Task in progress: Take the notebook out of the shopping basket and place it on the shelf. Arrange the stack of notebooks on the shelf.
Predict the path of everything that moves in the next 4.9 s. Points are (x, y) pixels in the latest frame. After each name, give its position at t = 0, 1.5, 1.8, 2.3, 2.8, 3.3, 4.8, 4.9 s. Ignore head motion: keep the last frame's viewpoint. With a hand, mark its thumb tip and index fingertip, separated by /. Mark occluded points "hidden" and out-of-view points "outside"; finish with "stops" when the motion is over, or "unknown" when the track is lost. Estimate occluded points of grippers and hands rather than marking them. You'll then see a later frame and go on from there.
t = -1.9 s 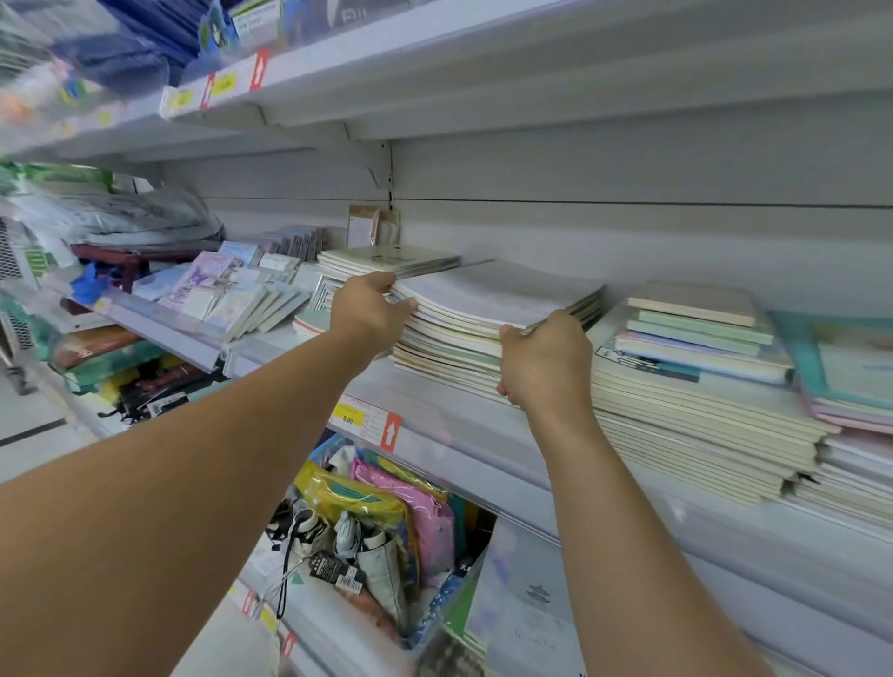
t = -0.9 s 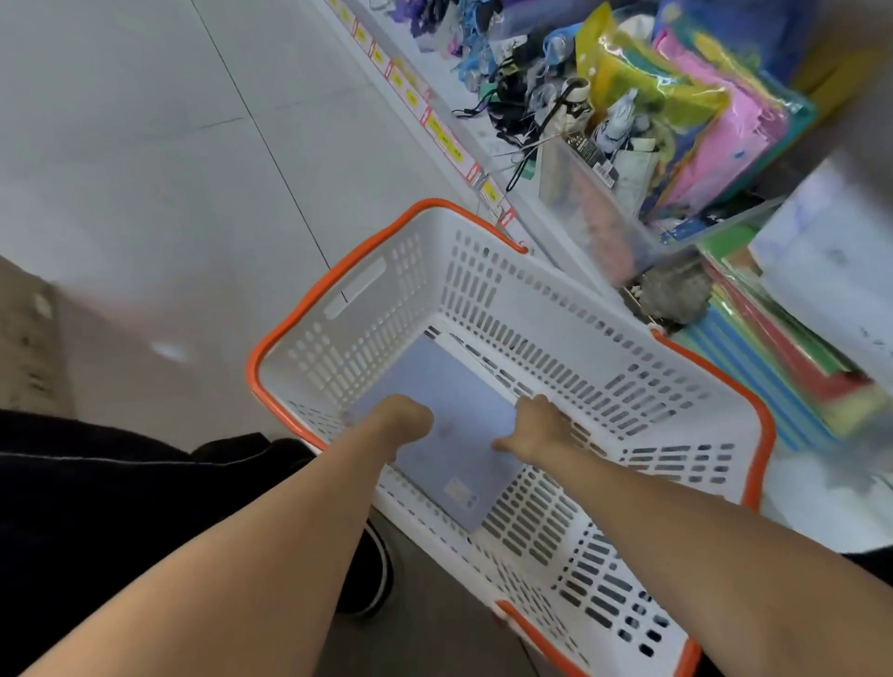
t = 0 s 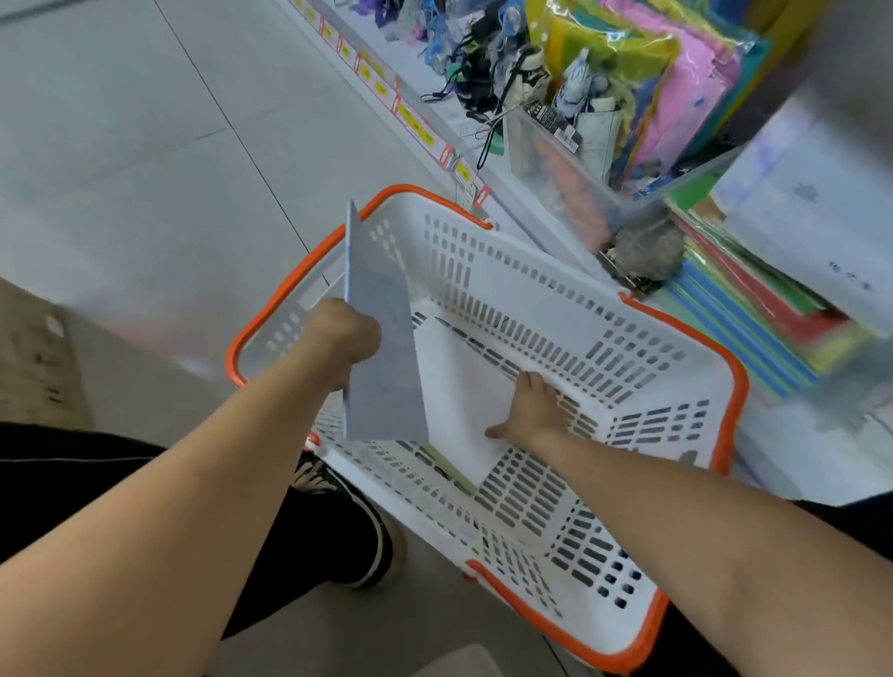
light blue notebook: (380, 342) (541, 56) hidden outside hidden hidden hidden hidden
white notebook with green spine: (460, 402) outside hidden hidden hidden hidden outside outside
left hand: (375, 335)/(360, 323) outside unknown
right hand: (484, 435)/(524, 379) outside unknown

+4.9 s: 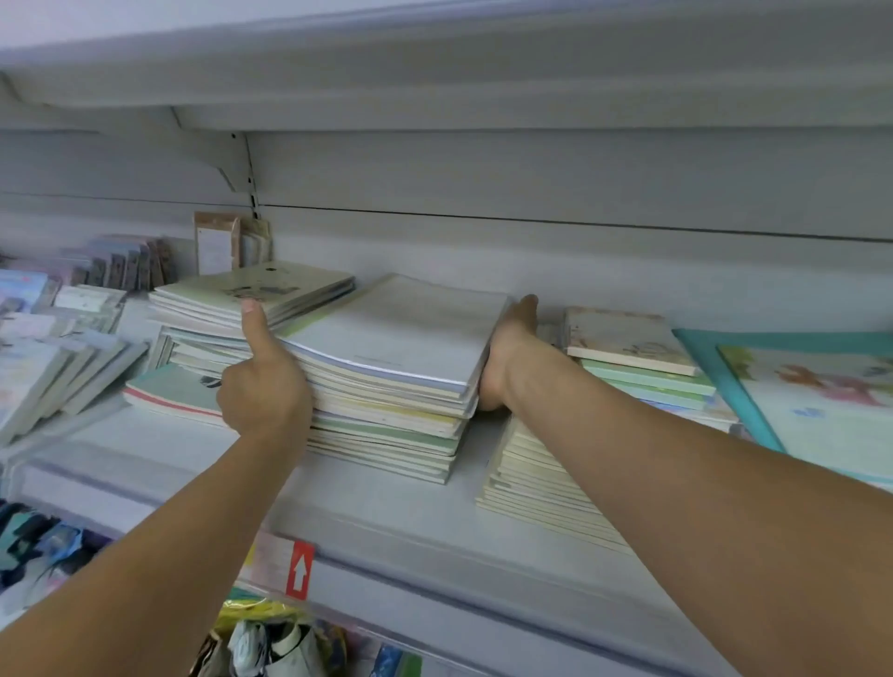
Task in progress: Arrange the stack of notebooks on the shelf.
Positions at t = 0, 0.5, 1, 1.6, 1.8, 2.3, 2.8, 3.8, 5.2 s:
white notebook with green spine: (402, 325) (401, 324) (390, 334) (392, 328) (389, 326) (385, 332) stops
tall stack of large notebooks: (391, 401) (389, 400) (377, 415) (374, 411) (371, 411) (366, 419) (370, 416) (370, 413) (366, 408)
left hand: (231, 306)/(261, 361) (240, 303)/(269, 363) (316, 365)/(321, 350) (359, 410)/(320, 384) (361, 408)/(319, 378) (344, 381)/(320, 366) (342, 439)/(326, 384) (335, 420)/(323, 388) (333, 435)/(319, 400)
right hand: (524, 289)/(470, 332) (521, 281)/(484, 329) (384, 323)/(416, 345) (404, 431)/(466, 390) (402, 429)/(462, 395) (404, 415)/(468, 371) (388, 465)/(495, 331) (417, 447)/(468, 400) (416, 457)/(430, 444)

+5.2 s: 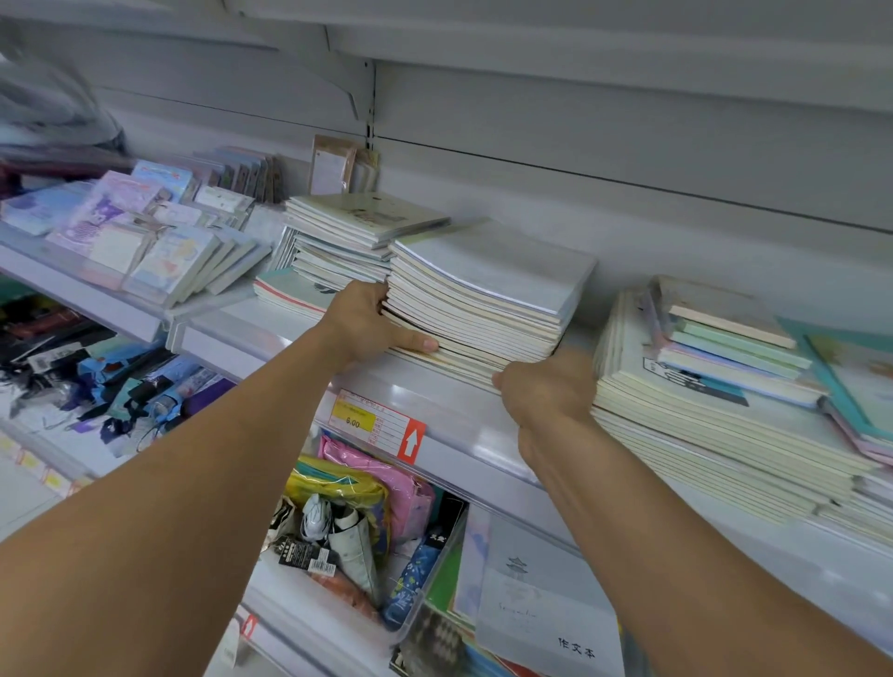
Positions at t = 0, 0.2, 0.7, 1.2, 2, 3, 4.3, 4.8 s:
left hand: (437, 347)/(423, 318) (440, 347)/(426, 314) (443, 365)/(423, 313) (436, 359)/(412, 316) (433, 364)/(406, 311) (438, 368)/(400, 298) (427, 372)/(404, 305) (436, 364)/(406, 310)
right hand: (506, 379)/(519, 371) (510, 379)/(523, 369) (517, 381)/(543, 372) (533, 383)/(536, 377) (520, 393)/(529, 386) (500, 394)/(530, 380) (477, 384)/(525, 372) (498, 376)/(529, 382)

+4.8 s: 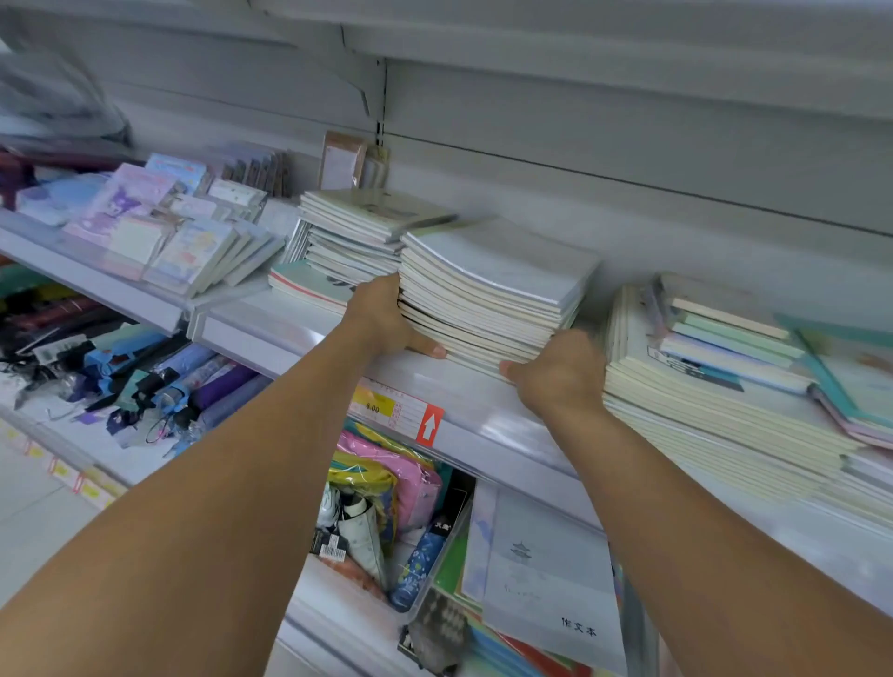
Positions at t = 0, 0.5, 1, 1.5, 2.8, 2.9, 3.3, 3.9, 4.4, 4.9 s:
tall stack of large notebooks: (486, 315) (488, 314) (490, 314) (495, 312) (465, 304) stops
left hand: (449, 353)/(419, 301) (441, 352)/(429, 301) (468, 329)/(435, 271) (445, 222)/(433, 215) (354, 203)/(355, 217) (355, 257)/(352, 239) (326, 301)/(304, 259) (319, 302)/(306, 267) (323, 301)/(299, 275) (320, 302)/(296, 278)
right hand: (509, 364)/(539, 369) (504, 341)/(548, 340) (506, 336)/(556, 304) (510, 336)/(545, 277) (363, 274)/(396, 228) (351, 263)/(380, 193) (327, 306)/(395, 292) (349, 313)/(354, 310) (363, 309)/(361, 303) (370, 311)/(370, 304)

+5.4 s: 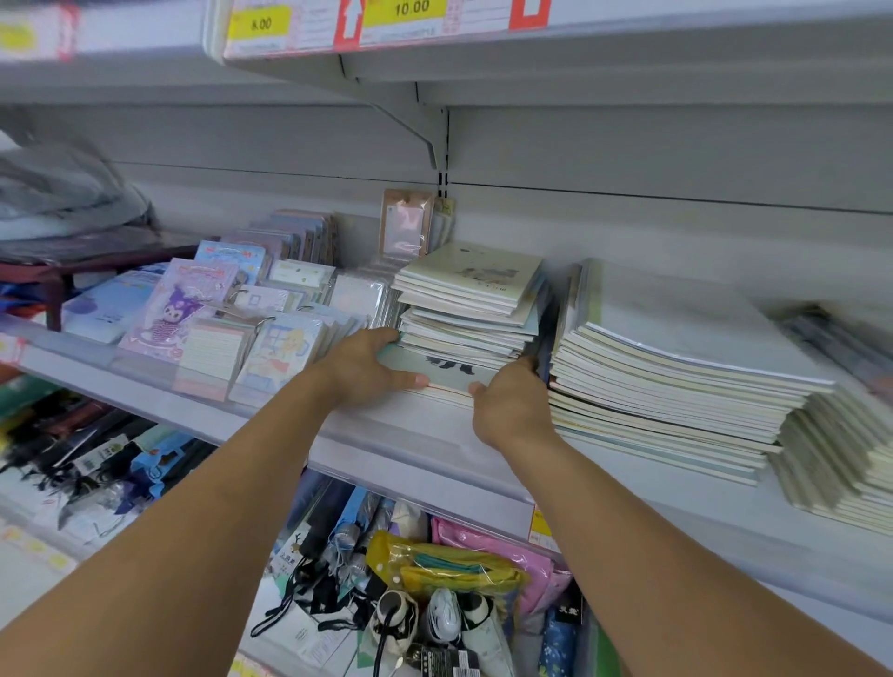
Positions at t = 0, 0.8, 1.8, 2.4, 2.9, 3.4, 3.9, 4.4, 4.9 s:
left hand: (426, 378)/(400, 330) (432, 353)/(421, 315) (448, 347)/(427, 325) (437, 358)/(423, 324) (446, 348)/(414, 342) (442, 335)/(431, 321) (442, 333)/(433, 316) (443, 351)/(428, 311) (449, 313)/(440, 286)
right hand: (480, 384)/(526, 369) (489, 352)/(533, 336) (515, 353)/(542, 318) (514, 370)/(525, 337) (510, 364)/(539, 322) (504, 329)/(544, 307) (499, 333)/(541, 309) (501, 344)/(542, 313) (489, 308)/(524, 302)

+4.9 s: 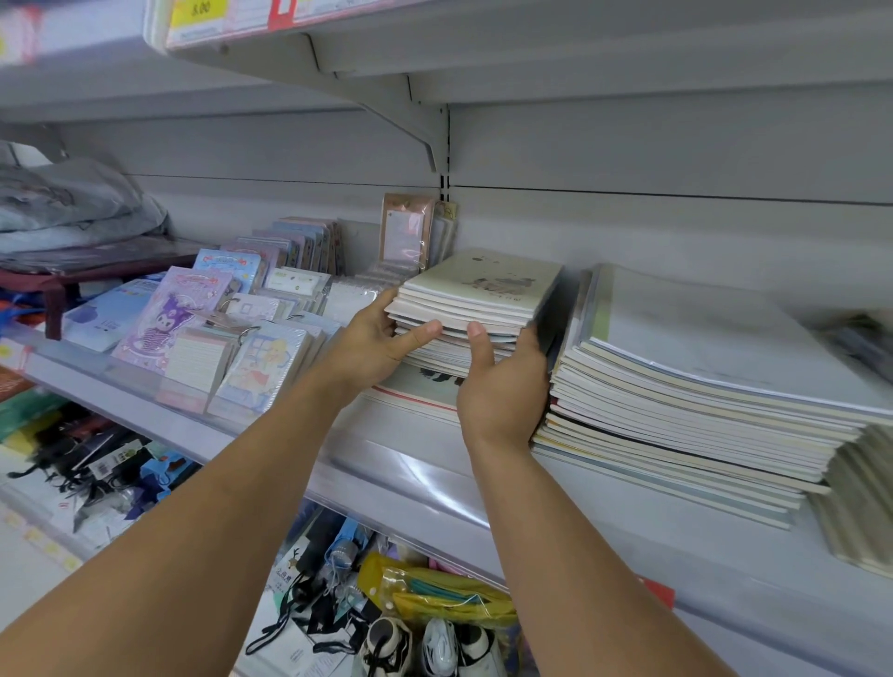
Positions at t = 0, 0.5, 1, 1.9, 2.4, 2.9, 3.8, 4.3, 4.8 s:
left hand: (440, 322)/(432, 294) (440, 317)/(432, 298) (434, 306)/(433, 300) (420, 294)/(419, 293) (419, 291)/(421, 286) (402, 252)/(411, 295) (434, 226)/(432, 247) unknown
right hand: (482, 317)/(523, 311) (497, 319)/(546, 296) (492, 315)/(537, 297) (492, 298)/(528, 288) (506, 300)/(531, 287) (446, 278)/(531, 299) unknown

